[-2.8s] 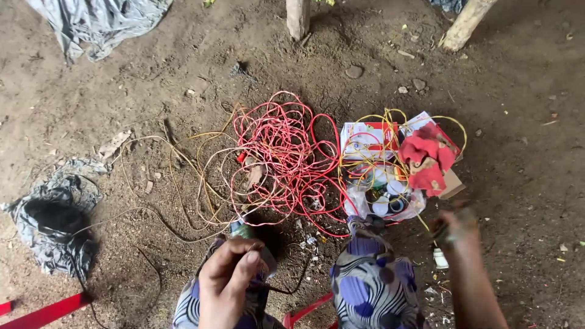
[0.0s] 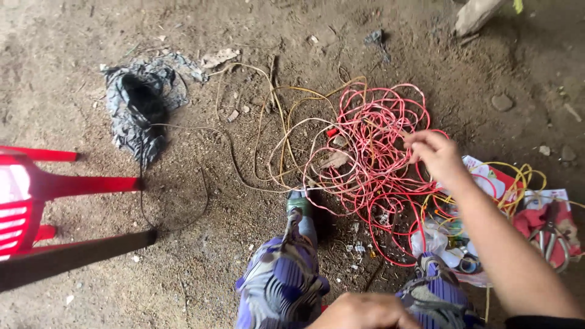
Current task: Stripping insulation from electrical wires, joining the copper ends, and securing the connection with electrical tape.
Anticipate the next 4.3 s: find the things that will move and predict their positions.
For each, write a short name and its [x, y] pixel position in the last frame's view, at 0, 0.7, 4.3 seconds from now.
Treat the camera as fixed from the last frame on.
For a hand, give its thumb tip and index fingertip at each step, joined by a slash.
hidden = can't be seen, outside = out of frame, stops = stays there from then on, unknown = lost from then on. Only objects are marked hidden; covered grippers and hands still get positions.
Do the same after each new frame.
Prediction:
yellowish-brown electrical wire: [388, 133] [356, 141] [465, 112]
black electrical wire: [373, 277] hidden outside
right hand: [414, 146]/[407, 141] [399, 179]/[401, 153] [551, 95]/[550, 105]

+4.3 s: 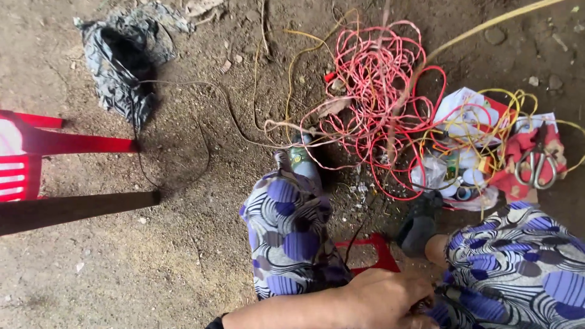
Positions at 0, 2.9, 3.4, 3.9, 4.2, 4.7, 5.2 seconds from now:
yellowish-brown electrical wire: [466, 35] hidden hidden hidden outside outside [580, 124]
black electrical wire: [353, 239] [346, 260] hidden hidden hidden hidden hidden
left hand: [434, 327]/[429, 303] [423, 299]/[414, 280] [373, 213]/[395, 191] [380, 190]/[414, 164] [402, 173]/[433, 146] [392, 127]/[434, 97] [418, 169]/[421, 169]

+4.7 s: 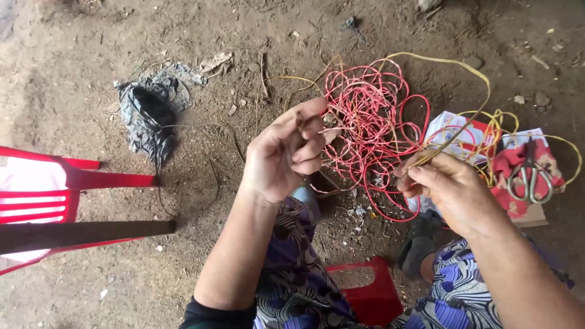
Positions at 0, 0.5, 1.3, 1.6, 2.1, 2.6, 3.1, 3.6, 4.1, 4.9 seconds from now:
yellowish-brown electrical wire: [475, 114] [471, 120] [461, 128] [455, 125] [401, 113] [441, 128] [416, 124] [400, 125] [403, 127] [396, 130]
left hand: [292, 126]/[324, 105] [328, 157]/[333, 158] [382, 185]/[379, 177] [385, 190]/[383, 181] [377, 181]/[373, 174] [381, 190]/[378, 183] [382, 188]/[378, 183] [370, 175]/[366, 172] [375, 180]/[366, 178] [375, 191]/[370, 192]
right hand: [413, 173]/[405, 170] [396, 181]/[395, 174] [398, 184]/[390, 186] [388, 189]/[393, 196] [406, 184]/[401, 178] [399, 184]/[394, 178] [386, 184]/[386, 169] [377, 183]/[374, 176] [381, 184]/[377, 174] [383, 188]/[362, 181]

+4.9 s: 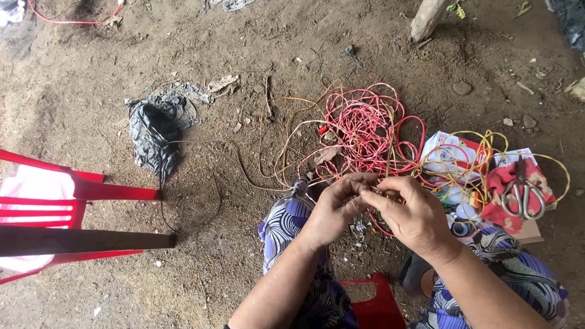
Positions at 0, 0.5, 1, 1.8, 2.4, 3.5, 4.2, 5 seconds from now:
yellowish-brown electrical wire: [391, 146] [379, 148] [377, 149] [391, 151] [391, 149] [397, 148] stops
black electrical wire: hidden hidden [345, 247] [353, 238] [360, 231] hidden [348, 252] [359, 255]
right hand: [381, 199]/[362, 192] [377, 202]/[375, 195] [379, 201]/[376, 197] [385, 207]/[389, 219] [378, 198]/[376, 190] [384, 199]/[380, 189] [393, 199]/[384, 206] [381, 197]/[378, 188]

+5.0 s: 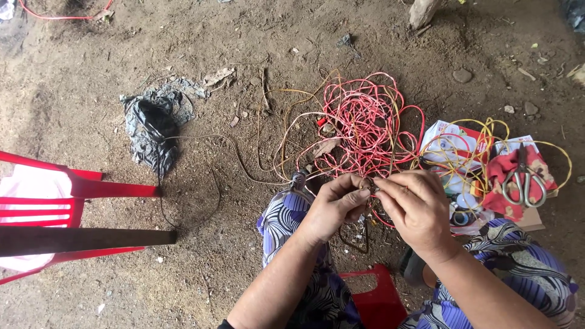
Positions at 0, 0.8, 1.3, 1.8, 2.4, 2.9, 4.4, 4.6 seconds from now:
yellowish-brown electrical wire: [395, 142] [398, 141] [397, 142] [398, 144] [398, 145] [400, 143] [406, 144] [422, 142]
left hand: [368, 192]/[369, 194] [371, 194]/[371, 191] [373, 201]/[375, 197] [371, 194]/[372, 193] [370, 195]/[371, 192] [375, 201]/[374, 197] [386, 195]/[384, 195] [381, 191]/[379, 192]
right hand: [380, 189]/[377, 180] [392, 197]/[385, 184] [383, 198]/[381, 194] [390, 198]/[389, 185] [383, 192]/[379, 182] stops

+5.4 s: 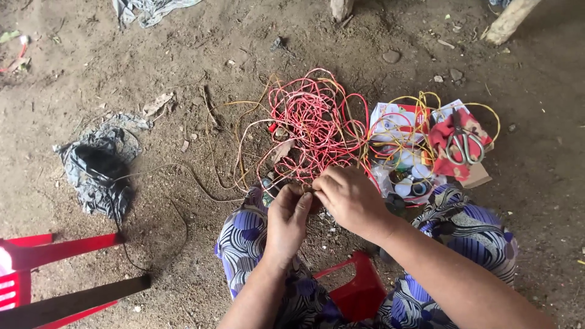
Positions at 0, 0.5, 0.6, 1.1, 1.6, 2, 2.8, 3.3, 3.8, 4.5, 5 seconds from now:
yellowish-brown electrical wire: [352, 139] [357, 141] [357, 140] [354, 128] [340, 138] [344, 147] [347, 145] [344, 189] [345, 185] [361, 175] [366, 191]
black electrical wire: hidden [310, 237] [310, 238] hidden hidden hidden hidden [338, 194] [339, 183] [354, 168] hidden
white plastic bag of bulbs and supplies: [407, 178] [407, 178] [407, 178] [407, 178] [407, 178] [407, 178] [407, 178] [407, 178] [414, 165] [413, 172] [413, 180]
roll of black electrical tape: [420, 188] [420, 188] [420, 188] [420, 188] [420, 188] [420, 188] [420, 188] [420, 188] [420, 188] [415, 195] [412, 201]
left hand: [309, 196]/[310, 199] [316, 204]/[312, 204] [315, 209]/[313, 203] [313, 214]/[311, 212] [314, 215]/[313, 213] [317, 222]/[316, 218] [328, 224]/[325, 219] [336, 208]/[330, 204] [343, 198]/[331, 204] [360, 189]/[352, 191] [362, 205]/[356, 203]
right hand: [318, 191]/[315, 187] [317, 208]/[309, 186] [324, 213]/[313, 188] [325, 207]/[318, 193] [324, 210]/[318, 181] [321, 202]/[320, 200] [493, 139]/[505, 115] [401, 185]/[404, 183] [397, 180]/[399, 176] [426, 190]/[421, 193] [412, 200]/[420, 199]

